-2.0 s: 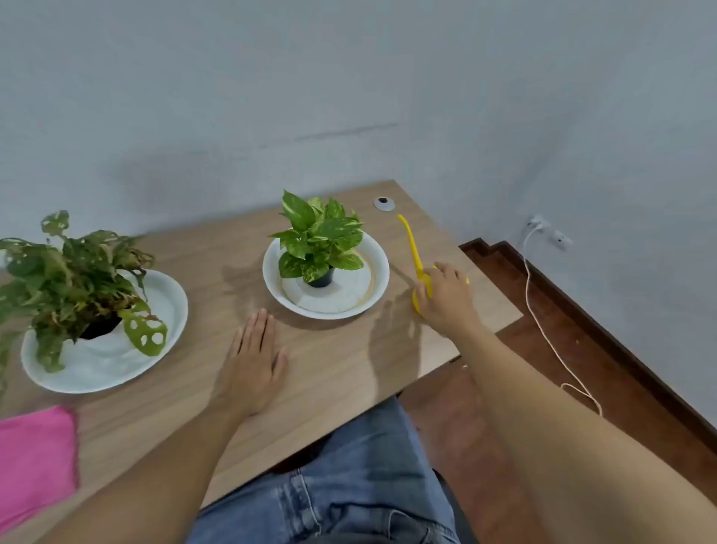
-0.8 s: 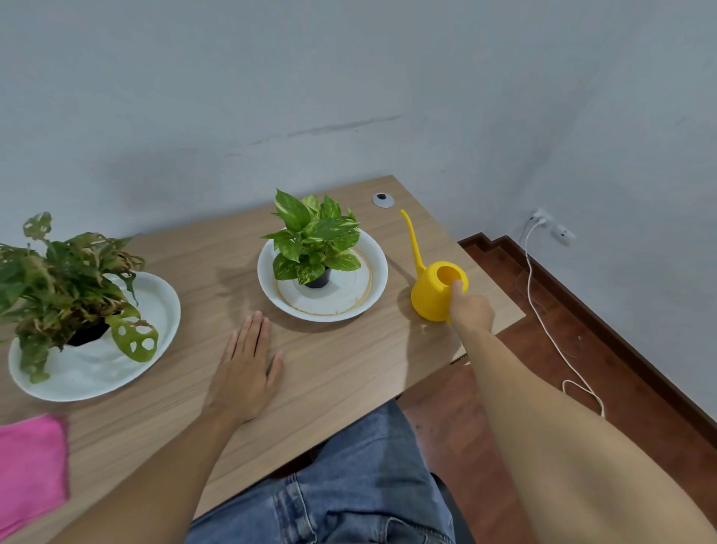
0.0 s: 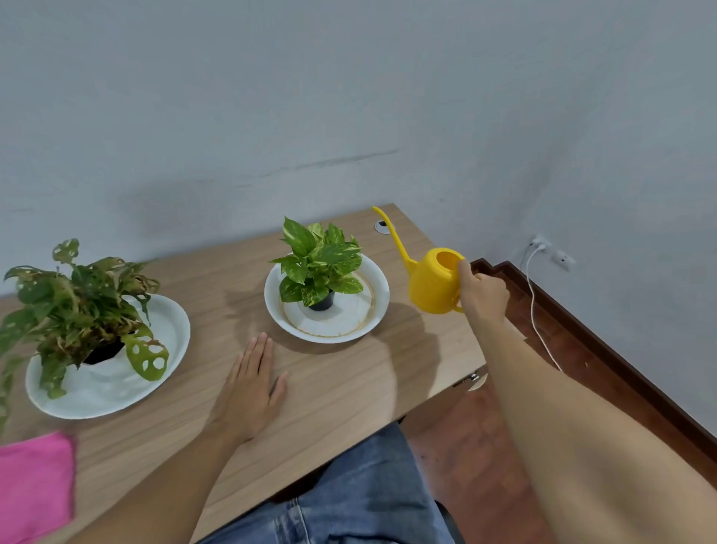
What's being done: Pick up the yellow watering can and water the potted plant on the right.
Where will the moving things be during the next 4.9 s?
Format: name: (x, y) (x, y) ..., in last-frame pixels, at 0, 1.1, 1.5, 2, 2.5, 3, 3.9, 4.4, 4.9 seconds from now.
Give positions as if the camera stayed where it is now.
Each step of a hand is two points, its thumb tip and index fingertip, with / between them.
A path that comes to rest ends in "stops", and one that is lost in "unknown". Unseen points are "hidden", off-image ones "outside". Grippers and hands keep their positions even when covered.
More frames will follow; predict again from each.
yellow watering can: (436, 282) (434, 238) (428, 236) (453, 253) (468, 247) (439, 240) (449, 248) (393, 227) (313, 219)
left hand: (283, 375)/(266, 341) (270, 392)/(248, 356) (270, 393)/(247, 357) (271, 393)/(248, 357) (270, 393)/(247, 357) (271, 393)/(248, 357) (268, 396)/(246, 359) (200, 419)/(174, 384) (201, 432)/(173, 392)
right hand: (463, 261)/(465, 297) (468, 199)/(479, 222) (458, 194)/(472, 217) (481, 209)/(497, 232) (500, 209)/(508, 231) (467, 197)/(482, 219) (479, 206)/(490, 237) (418, 180)/(427, 210) (331, 168)/(352, 186)

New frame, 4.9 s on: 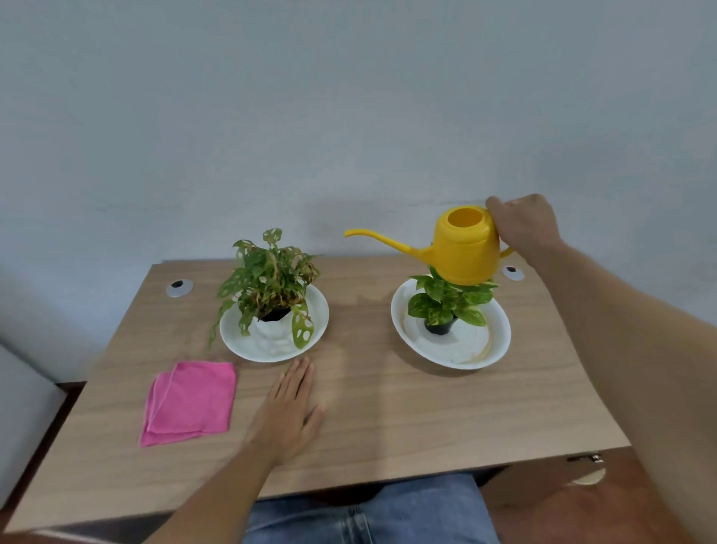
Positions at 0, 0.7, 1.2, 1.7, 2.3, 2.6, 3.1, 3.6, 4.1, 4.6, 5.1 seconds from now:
yellow watering can: (465, 246) (389, 231) (417, 242) (421, 236) (384, 228) (403, 240) (435, 236) (390, 223) (424, 241) (509, 278) (584, 337)
left hand: (322, 401)/(309, 362) (319, 405)/(306, 367) (320, 406)/(306, 367) (319, 405)/(306, 367) (319, 406)/(306, 367) (319, 405)/(306, 367) (320, 405)/(307, 366) (320, 405)/(306, 366) (319, 406)/(306, 368) (343, 404)/(332, 368) (391, 398)/(380, 360)
right hand: (492, 205)/(510, 223) (413, 190)/(428, 208) (436, 198)/(459, 212) (445, 196)/(461, 213) (406, 185)/(424, 202) (421, 194)/(443, 208) (455, 194)/(476, 206) (416, 180)/(432, 198) (450, 197)/(469, 214) (550, 246)/(550, 269) (640, 324)/(632, 339)

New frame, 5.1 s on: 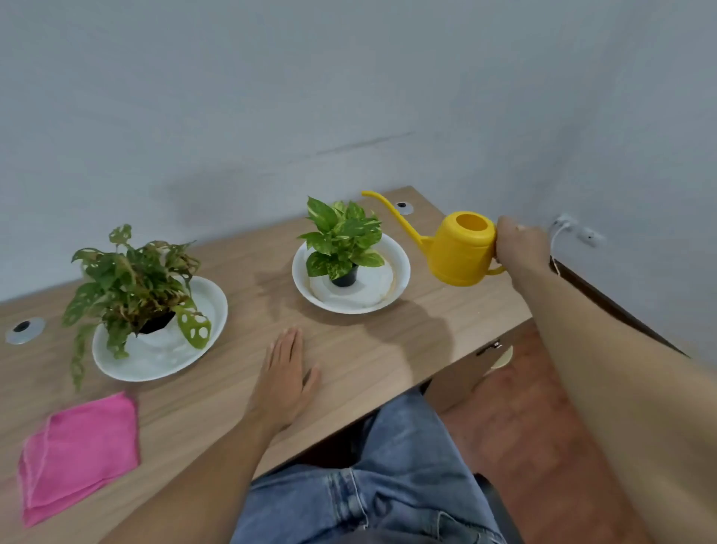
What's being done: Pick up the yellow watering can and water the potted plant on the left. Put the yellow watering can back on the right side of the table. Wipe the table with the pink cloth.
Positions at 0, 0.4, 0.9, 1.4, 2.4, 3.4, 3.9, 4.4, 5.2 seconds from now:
yellow watering can: (462, 249) (487, 269) (489, 286) (488, 293) stops
pink cloth: (81, 452) (81, 452) (81, 452) (81, 452) (81, 452) (81, 452) (96, 438) (87, 407) (143, 428)
left hand: (314, 362)/(295, 330) (333, 348)/(316, 318) (335, 351)/(319, 320) (334, 351)/(318, 320) (299, 372)/(281, 338) (74, 482)/(19, 471) (21, 491)/outside (25, 494)/outside (57, 429)/(42, 407)
right hand: (502, 224)/(498, 239) (536, 258)/(516, 276) (528, 278)/(512, 295) (527, 291)/(514, 306) (397, 301)/(395, 284) (120, 425)/(108, 407) (60, 463)/(59, 426) (48, 429)/(51, 387) (108, 444)/(97, 405)

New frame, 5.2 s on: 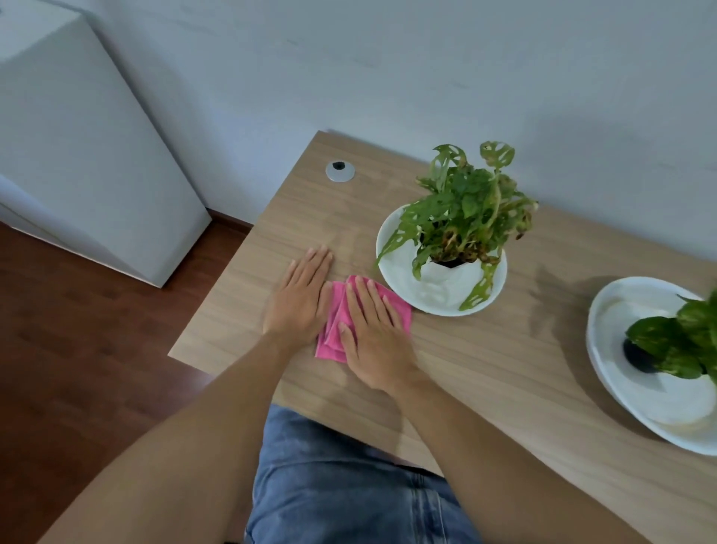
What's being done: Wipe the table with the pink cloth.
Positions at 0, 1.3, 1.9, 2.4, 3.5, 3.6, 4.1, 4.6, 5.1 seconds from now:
pink cloth: (362, 320) (435, 359) (424, 361) (437, 360) (531, 373) (541, 367) (516, 316) (533, 326) (510, 322)
left hand: (328, 280)/(326, 252) (398, 314)/(380, 278) (399, 313)/(380, 276) (401, 313)/(381, 275) (472, 359)/(481, 320) (473, 360)/(482, 318) (468, 360)/(477, 315) stops
right hand: (348, 323)/(357, 283) (424, 360)/(428, 321) (415, 357)/(422, 319) (429, 357)/(433, 319) (522, 372)/(543, 337) (533, 364)/(553, 330) (502, 311)/(520, 283) (527, 324)/(546, 292) (500, 321)/(509, 288)

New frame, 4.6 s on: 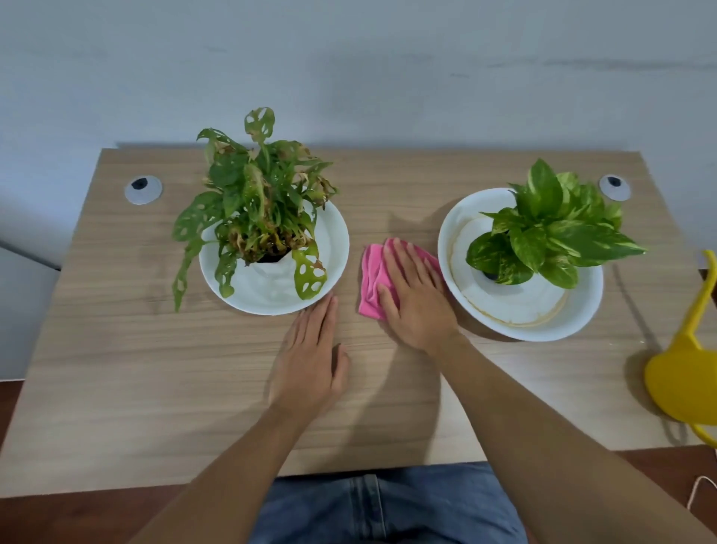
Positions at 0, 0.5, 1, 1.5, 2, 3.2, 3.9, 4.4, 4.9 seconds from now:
pink cloth: (399, 280) (374, 287) (391, 250) (427, 324) (510, 380) (407, 296) (370, 298) (395, 289) (375, 316)
right hand: (385, 285)/(392, 246) (357, 294)/(356, 256) (376, 252)/(389, 218) (412, 329)/(418, 287) (491, 382)/(499, 341) (389, 296)/(397, 257) (345, 301)/(343, 265) (376, 291)/(382, 253) (353, 322)/(351, 283)

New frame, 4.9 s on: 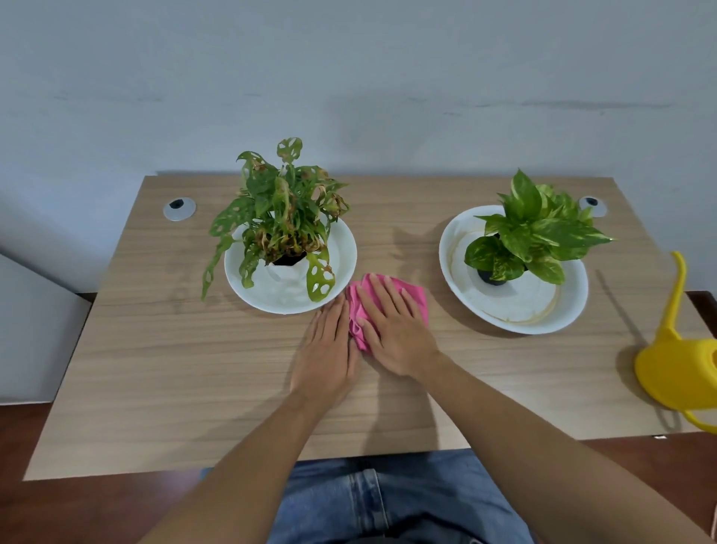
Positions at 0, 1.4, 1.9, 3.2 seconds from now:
pink cloth: (387, 313) (346, 347) (261, 360) (187, 368)
left hand: (351, 337)/(345, 299) (218, 338)/(207, 302) (213, 336)/(206, 307) (123, 369)/(116, 336)
right hand: (367, 318)/(364, 284) (328, 359)/(329, 316) (242, 366)/(237, 326) (160, 380)/(169, 331)

